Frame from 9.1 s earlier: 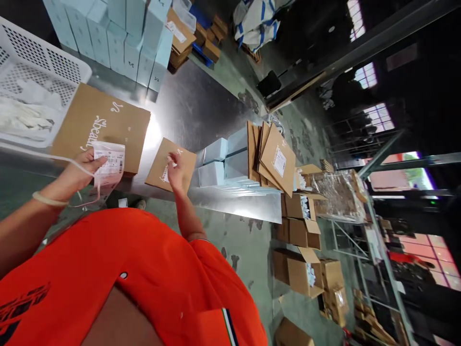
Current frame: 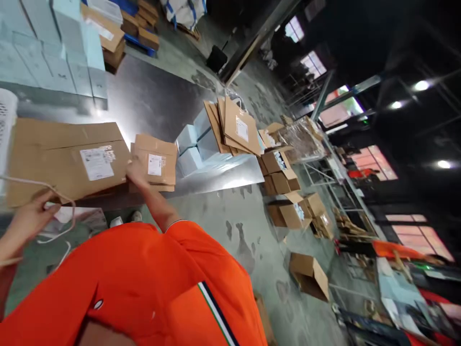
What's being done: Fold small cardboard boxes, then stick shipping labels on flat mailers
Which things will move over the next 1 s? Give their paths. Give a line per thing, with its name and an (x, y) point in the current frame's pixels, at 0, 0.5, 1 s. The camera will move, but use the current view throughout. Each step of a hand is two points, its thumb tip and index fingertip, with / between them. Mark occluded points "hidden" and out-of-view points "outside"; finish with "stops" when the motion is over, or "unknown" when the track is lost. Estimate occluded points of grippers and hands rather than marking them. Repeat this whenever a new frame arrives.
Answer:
strip of shipping labels: (76, 220) (78, 211) (39, 240)
flattened brown cardboard box: (68, 161) (155, 163) (153, 168)
white shipping label: (97, 162) (159, 167) (156, 170)
left hand: (59, 200)/(58, 196) (61, 206)/(48, 198) (34, 236)/(9, 236)
right hand: (130, 164)/(133, 161) (125, 184)/(120, 172) (45, 230)/(39, 229)

